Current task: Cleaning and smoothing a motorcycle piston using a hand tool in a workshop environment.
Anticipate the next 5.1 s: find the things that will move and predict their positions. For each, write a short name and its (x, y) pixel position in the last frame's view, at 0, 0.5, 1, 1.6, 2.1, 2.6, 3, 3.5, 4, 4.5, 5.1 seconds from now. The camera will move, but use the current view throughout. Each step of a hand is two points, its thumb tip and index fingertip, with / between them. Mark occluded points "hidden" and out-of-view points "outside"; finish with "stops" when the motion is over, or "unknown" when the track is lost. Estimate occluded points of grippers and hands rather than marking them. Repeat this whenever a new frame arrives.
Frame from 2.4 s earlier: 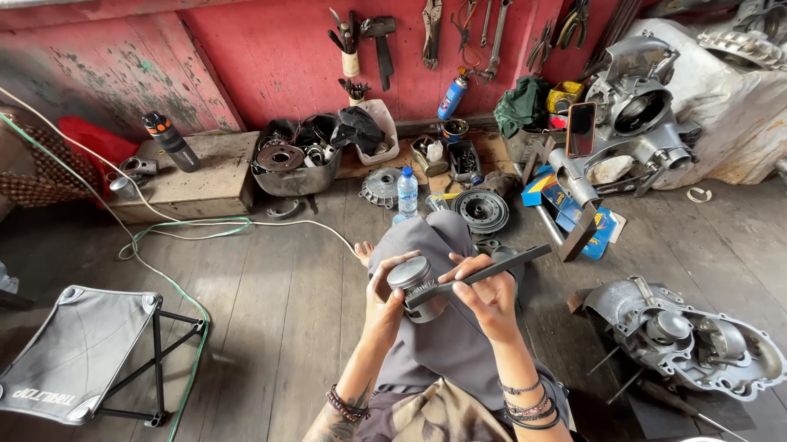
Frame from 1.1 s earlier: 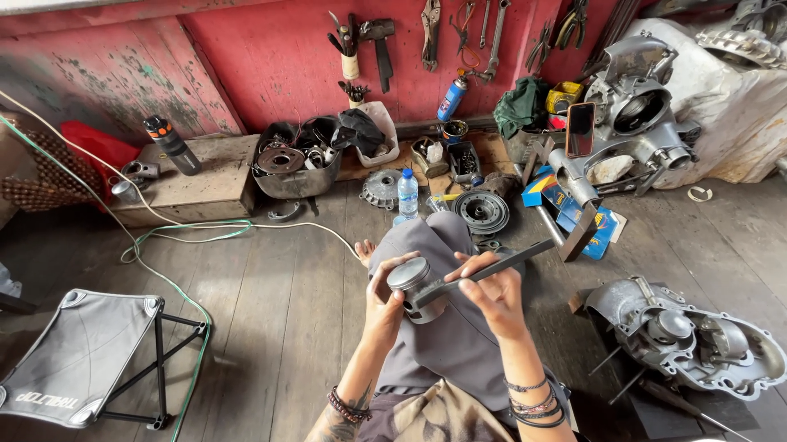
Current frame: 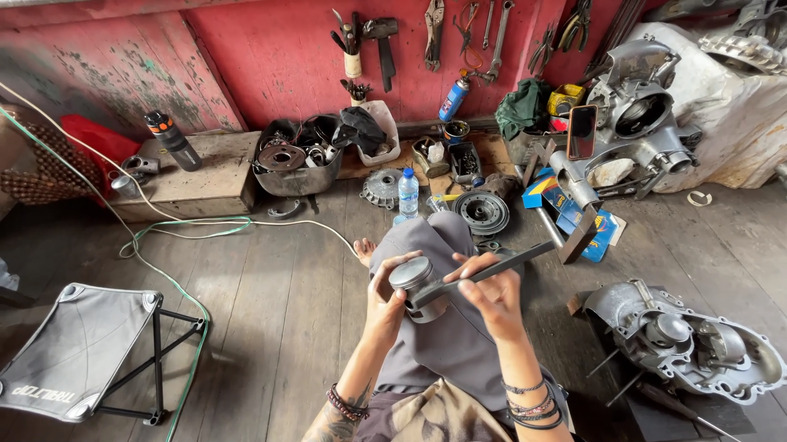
silver metal piston: (418, 289) (417, 289) (418, 289) (418, 289) (416, 289) (417, 291) (416, 291) (417, 292) (417, 290) (404, 297) (397, 306)
black-handled wire brush: (482, 274) (478, 271) (490, 267) (486, 270) (474, 276) (488, 268) (492, 267) (490, 271) (467, 283) (470, 282) (463, 294)
left hand: (401, 293)/(407, 258) (400, 292)/(405, 257) (403, 294)/(408, 258) (403, 292)/(407, 256) (401, 294)/(405, 258) (402, 296)/(405, 259) (401, 297)/(406, 259) (401, 296)/(406, 260) (395, 293)/(403, 259) (377, 290)/(391, 257) (374, 294)/(390, 261)
right hand: (461, 281)/(465, 281) (459, 279)/(463, 278) (473, 273)/(477, 274) (467, 279)/(471, 279) (455, 284)/(460, 284) (469, 274)/(473, 275) (474, 272)/(478, 273) (471, 276)/(475, 277) (446, 294)/(453, 292) (452, 291)/(456, 290) (445, 304)/(450, 302)

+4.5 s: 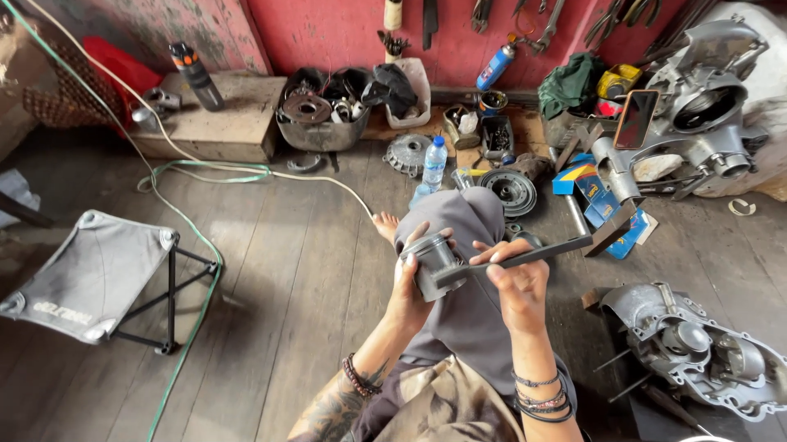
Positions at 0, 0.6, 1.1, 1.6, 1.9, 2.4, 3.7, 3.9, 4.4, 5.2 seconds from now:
silver metal piston: (434, 266) (426, 275) (415, 277) (415, 291) (413, 288) (419, 299) (423, 302) (427, 283) (435, 298) (450, 309)
black-handled wire brush: (512, 260) (500, 272) (497, 285) (511, 304) (511, 289) (516, 280) (526, 275) (537, 269) (538, 276) (540, 281)
left hand: (409, 256)/(424, 224) (405, 259)/(423, 227) (381, 260)/(418, 224) (373, 294)/(416, 230) (375, 283)/(416, 239) (383, 288)/(423, 245) (395, 282)/(438, 247) (459, 321)/(430, 234) (459, 304)/(442, 259) (468, 317)/(460, 257)
right hand: (490, 267)/(494, 267) (479, 279)/(484, 278) (479, 296)/(483, 294) (497, 317)/(503, 311) (495, 305)/(500, 298) (505, 292)/(507, 286) (508, 287)/(514, 273) (530, 276)/(535, 264) (517, 288)/(522, 276) (519, 294)/(524, 281)

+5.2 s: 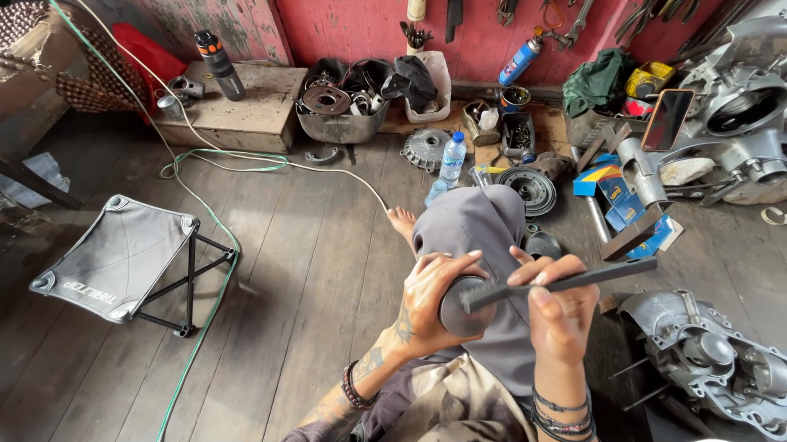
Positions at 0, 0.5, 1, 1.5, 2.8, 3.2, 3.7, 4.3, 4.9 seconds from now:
black-handled wire brush: (561, 284) (551, 297) (558, 299) (551, 294) (550, 286) (548, 290) (564, 286) (550, 303) (562, 293)
left hand: (484, 316)/(479, 255) (486, 309)/(461, 239) (488, 322)/(466, 252) (486, 321)/(463, 248) (483, 315)/(481, 271) (485, 317)/(482, 270) (495, 306)/(482, 269) (486, 318)/(478, 277) (488, 319)/(485, 279)
right hand: (538, 295)/(544, 283) (527, 311)/(535, 309) (537, 310)/(543, 308) (532, 303)/(538, 301) (518, 299)/(528, 286) (516, 306)/(527, 294) (534, 300)/(539, 297) (521, 317)/(533, 305) (539, 304)/(548, 292)

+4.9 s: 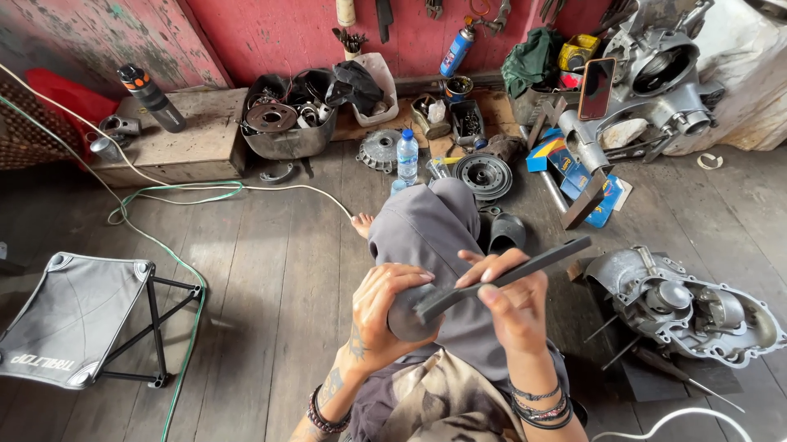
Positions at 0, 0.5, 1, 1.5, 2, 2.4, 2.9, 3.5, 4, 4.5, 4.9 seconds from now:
black-handled wire brush: (503, 279) (485, 296) (497, 283) (513, 275) (506, 283) (507, 275) (497, 284) (501, 289) (513, 280) stops
right hand: (484, 293)/(490, 280) (460, 317)/(468, 303) (474, 303)/(479, 289) (491, 291)/(494, 277) (481, 301)/(487, 287) (489, 288)/(492, 276) (475, 302)/(482, 290) (477, 306)/(484, 295) (490, 295)/(496, 283) stops

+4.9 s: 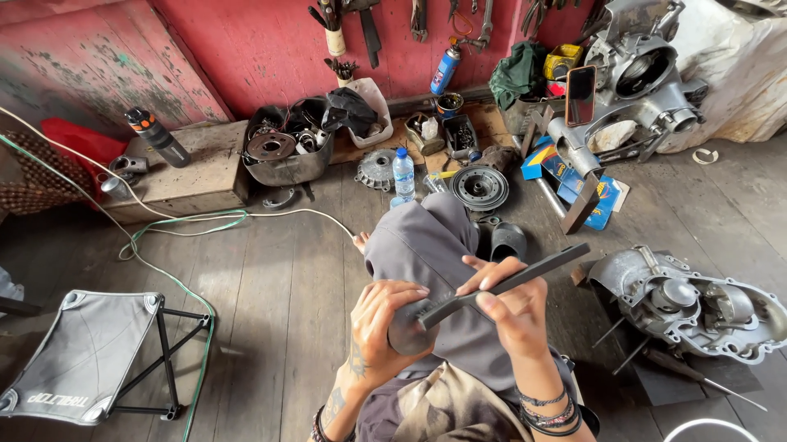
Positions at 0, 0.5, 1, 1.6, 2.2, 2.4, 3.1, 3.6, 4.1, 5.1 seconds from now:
silver metal piston: (413, 327) (418, 328) (420, 329) (416, 324) (413, 324) (411, 322) (400, 316) stops
black-handled wire brush: (504, 285) (505, 287) (502, 294) (491, 292) (490, 288) (490, 290) (475, 304) (489, 281) (481, 300) (480, 312)
left hand: (433, 327)/(423, 296) (439, 329)/(428, 296) (442, 340)/(431, 297) (436, 328)/(424, 291) (436, 330)/(420, 291) (431, 325)/(418, 289) (432, 329)/(407, 280) (414, 317)/(393, 274) (428, 325)/(400, 272) (428, 323)/(399, 273)
right hand: (481, 300)/(485, 288) (483, 305)/(489, 294) (481, 313)/(484, 302) (469, 313)/(473, 298) (468, 313)/(471, 297) (464, 305)/(472, 291) (446, 326)/(455, 308) (460, 293)/(468, 279) (452, 317)/(458, 304) (451, 331)/(461, 313)

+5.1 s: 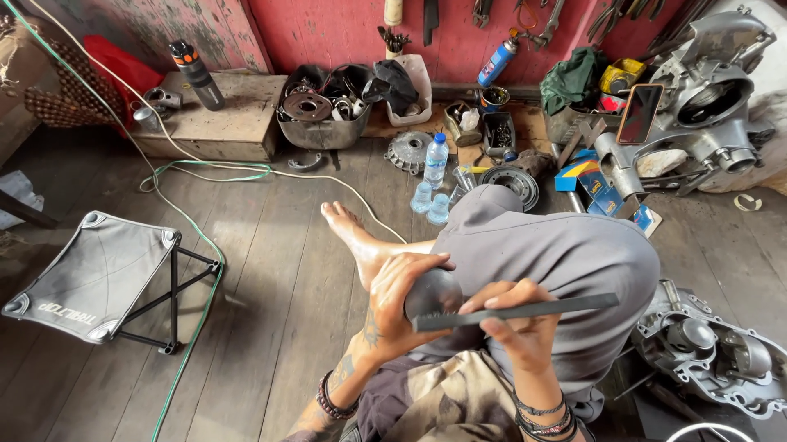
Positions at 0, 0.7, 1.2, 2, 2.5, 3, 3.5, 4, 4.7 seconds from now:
black-handled wire brush: (516, 312) (515, 331) (530, 328) (525, 342) (520, 355) (511, 363) (522, 333) (523, 331) (527, 325)
left hand: (463, 312)/(445, 256) (460, 314)/(445, 260) (456, 313)/(445, 260) (454, 313)/(444, 258) (458, 320)/(444, 256) (452, 307)/(448, 253) (456, 310)/(445, 250) (456, 298)/(438, 241) (457, 299)/(439, 243)
right hand: (482, 325)/(496, 309) (475, 342)/(493, 331) (497, 323)/(519, 324) (496, 332)/(515, 332) (486, 348)/(502, 344) (478, 357)/(494, 355) (495, 324)/(514, 322) (493, 320)/(513, 319) (496, 312)/(517, 313)

